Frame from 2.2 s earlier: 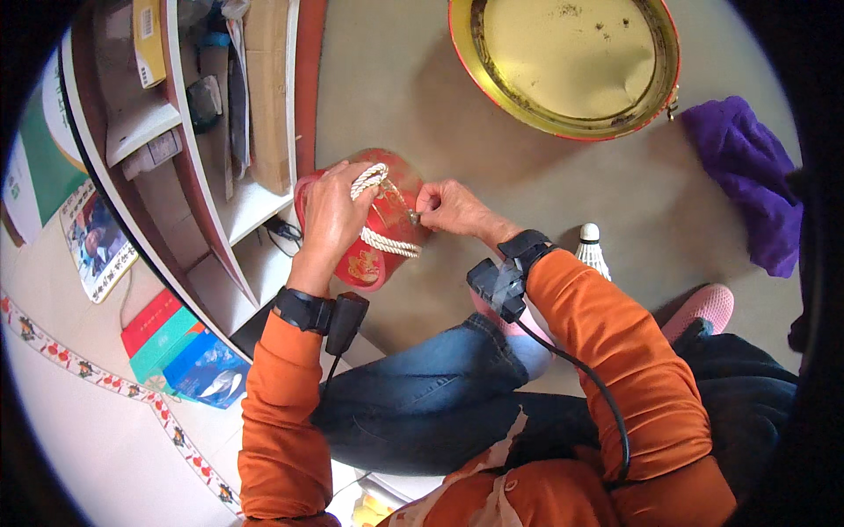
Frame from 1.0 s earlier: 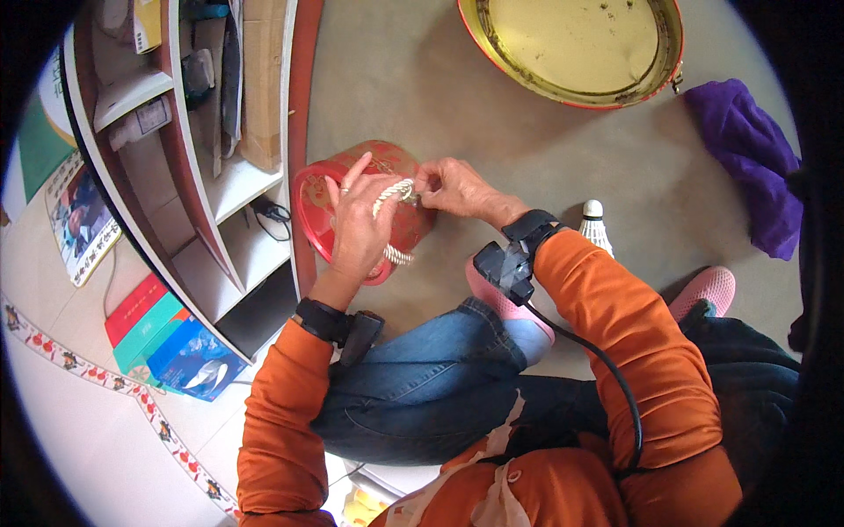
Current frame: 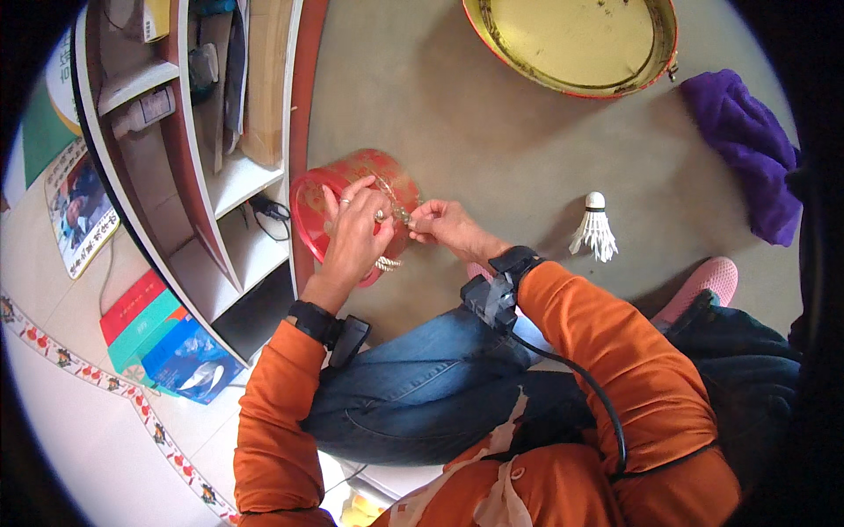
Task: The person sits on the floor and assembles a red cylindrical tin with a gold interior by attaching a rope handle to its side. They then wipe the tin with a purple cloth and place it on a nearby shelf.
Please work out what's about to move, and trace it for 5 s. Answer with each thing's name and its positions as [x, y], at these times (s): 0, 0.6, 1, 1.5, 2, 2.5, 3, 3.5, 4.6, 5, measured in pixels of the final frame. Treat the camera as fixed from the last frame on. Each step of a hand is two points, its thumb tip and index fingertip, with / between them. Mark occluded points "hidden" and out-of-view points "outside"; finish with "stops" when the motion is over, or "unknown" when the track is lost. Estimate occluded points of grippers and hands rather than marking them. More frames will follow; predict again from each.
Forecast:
red cylindrical tin with rope handle: [359, 211] [358, 211] [354, 207] [351, 205] [351, 201] [352, 114] [338, 171] [339, 188] [379, 148] [391, 152]
left hand: [383, 220]/[381, 216] [385, 220]/[392, 197] [386, 224]/[393, 194] [383, 217]/[384, 192] [382, 214]/[387, 188] [352, 90]/[351, 68] [285, 150]/[297, 129] [288, 175]/[295, 158] [336, 83]/[337, 75] [361, 80]/[356, 73]
right hand: [410, 224]/[409, 219] [408, 215]/[406, 219] [404, 218]/[404, 219] [415, 202]/[412, 193] [413, 196]/[402, 184] [418, 79]/[422, 55] [379, 174]/[398, 79] [345, 127]/[340, 102] [448, 98]/[424, 78] [471, 109]/[451, 96]

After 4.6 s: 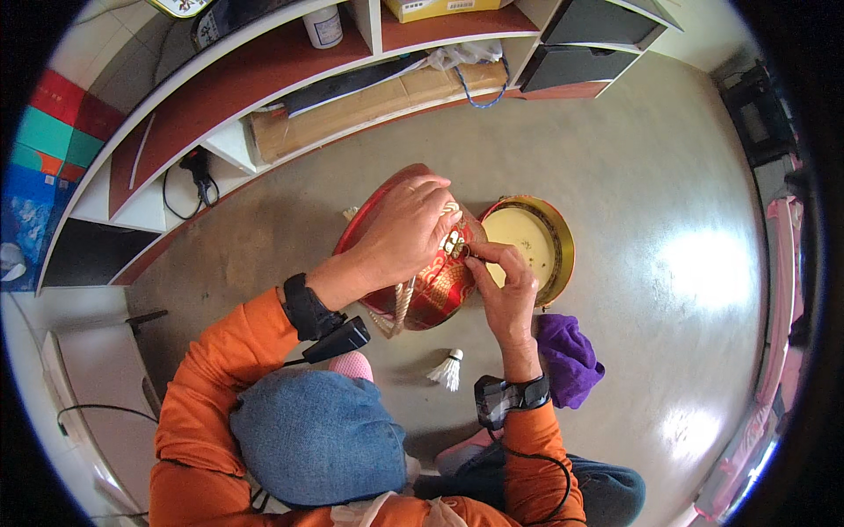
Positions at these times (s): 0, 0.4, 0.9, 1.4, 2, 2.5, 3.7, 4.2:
red cylindrical tin with rope handle: [417, 253] [420, 261] [416, 263] [417, 262] [416, 256] [422, 255] [421, 263] [364, 244]
left hand: [451, 211]/[445, 203] [461, 224]/[453, 213] [456, 229]/[451, 217] [445, 219]/[442, 208] [443, 225]/[443, 215] [448, 219]/[448, 209] [449, 256]/[449, 247] [358, 343]/[360, 336]
right hand: [471, 262]/[473, 246] [474, 274]/[476, 264] [463, 284]/[474, 262] [438, 280]/[458, 284] [430, 273]/[454, 256] [433, 267]/[453, 256] [485, 269]/[463, 258] [447, 272]/[438, 268]

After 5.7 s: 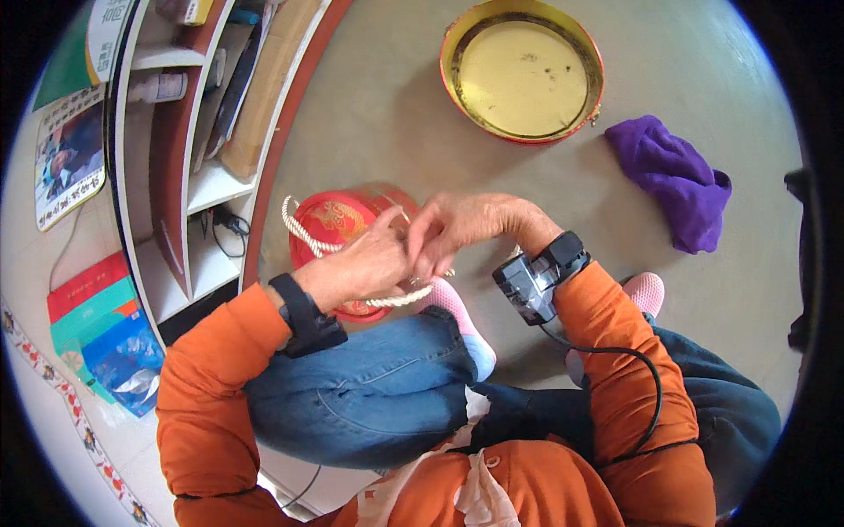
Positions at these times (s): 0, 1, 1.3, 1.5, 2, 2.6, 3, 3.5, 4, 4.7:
red cylindrical tin with rope handle: [359, 246] [344, 227] [350, 206] [343, 205] [340, 199] [312, 254] [316, 261] [321, 263] [324, 259] [329, 258]
left hand: [410, 282]/[427, 263] [338, 235]/[359, 222] [301, 213]/[313, 203] [305, 200]/[310, 196] [311, 165]/[326, 174] [339, 190]/[352, 196] [329, 202]/[330, 212] [291, 184]/[301, 188] [280, 208]/[288, 210] [313, 210]/[303, 210]
right hand: [423, 285]/[417, 278] [410, 245]/[413, 222] [388, 206]/[392, 156] [378, 204]/[370, 162] [391, 171]/[382, 154] [399, 214]/[408, 201] [364, 232]/[361, 219] [380, 247]/[374, 238] [367, 235]/[366, 225] [367, 220]/[364, 214]

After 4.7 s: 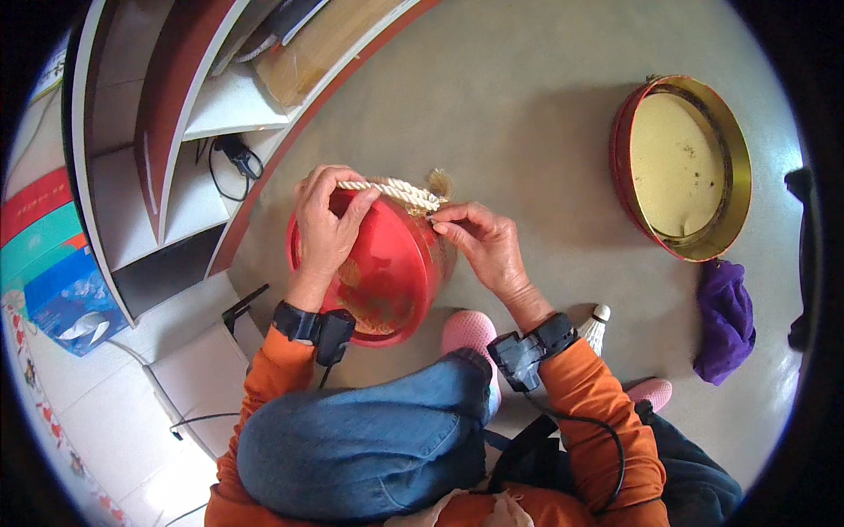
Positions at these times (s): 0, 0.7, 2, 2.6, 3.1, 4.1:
red cylindrical tin with rope handle: [374, 261] [367, 263] [529, 188] [545, 192] [566, 193] [486, 209]
left hand: [375, 191]/[357, 183] [364, 183]/[356, 180] [459, 306]/[451, 265] [485, 283]/[465, 241] [519, 296]/[527, 264] [415, 283]/[407, 280]
right hand: [439, 229]/[436, 218] [433, 219]/[445, 216] [611, 169]/[564, 168] [601, 179]/[553, 181] [601, 195]/[560, 195] [594, 175]/[557, 167]

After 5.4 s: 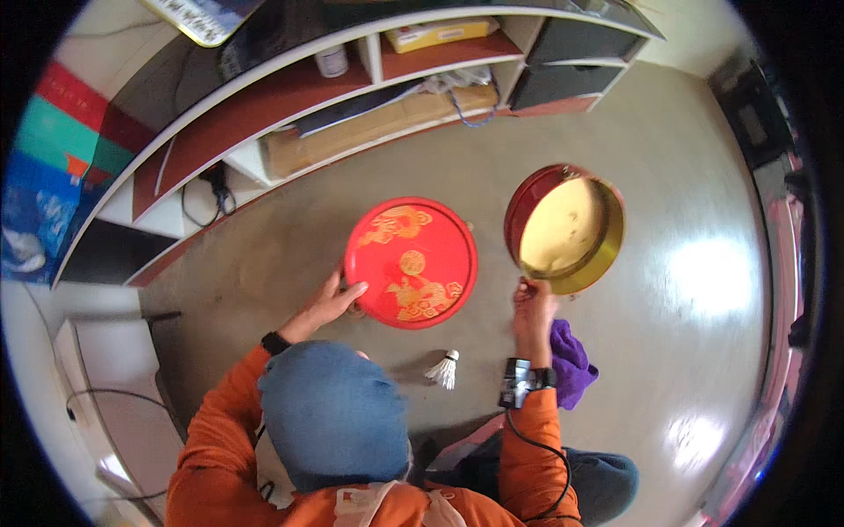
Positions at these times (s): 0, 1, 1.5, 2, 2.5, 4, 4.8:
red cylindrical tin with rope handle: [410, 262] [381, 227] [400, 263] [396, 267] [500, 262] [406, 267] [394, 263]
round red tin tray with gold interior: [566, 229] [413, 284] [403, 281] [393, 278] [385, 275] stops
left hand: [363, 284]/[356, 259] [313, 248]/[326, 244] [338, 280]/[344, 271] [334, 288]/[335, 267] [378, 180]/[376, 146] [350, 190]/[347, 173] [295, 158]/[295, 192]
right hand: [537, 278]/[533, 274] [461, 288]/[459, 292] [477, 274]/[470, 278] [479, 258]/[464, 276] [514, 261]/[485, 260] [465, 283]/[471, 265] [459, 285]/[463, 275]

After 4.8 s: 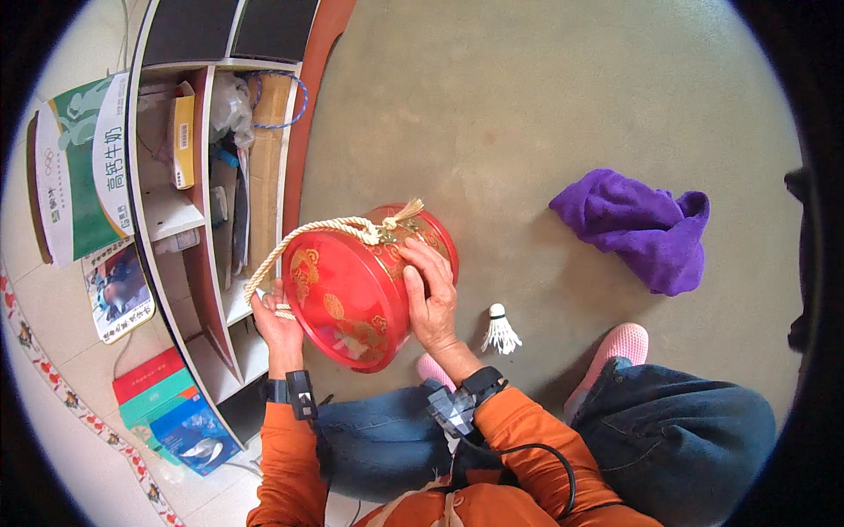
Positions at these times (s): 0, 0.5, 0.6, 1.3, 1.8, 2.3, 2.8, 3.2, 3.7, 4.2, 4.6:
red cylindrical tin with rope handle: [356, 290] [355, 290] [355, 290] [353, 288] [354, 293] [334, 306] stops
round red tin tray with gold interior: [435, 240] [425, 238] [426, 237] [417, 243] [450, 258] [459, 221] [466, 247] [464, 246] [462, 227] [462, 229] [465, 252]
left hand: [248, 289]/[267, 307] [254, 289]/[282, 274] [257, 288]/[284, 272] [235, 290]/[245, 285] [221, 317]/[220, 297] [333, 280]/[320, 239] [342, 258]/[345, 242] [339, 250]/[346, 244] [356, 258]/[361, 255] [356, 259]/[359, 255] [350, 252]/[351, 251]
right hand: [405, 268]/[405, 253] [430, 260]/[443, 241] [436, 261]/[445, 243] [442, 254]/[443, 242] [403, 206]/[394, 194] [332, 274]/[322, 275] [348, 244]/[346, 223] [334, 252]/[331, 227] [351, 225]/[351, 221] [356, 225]/[361, 223] [354, 232]/[358, 239]

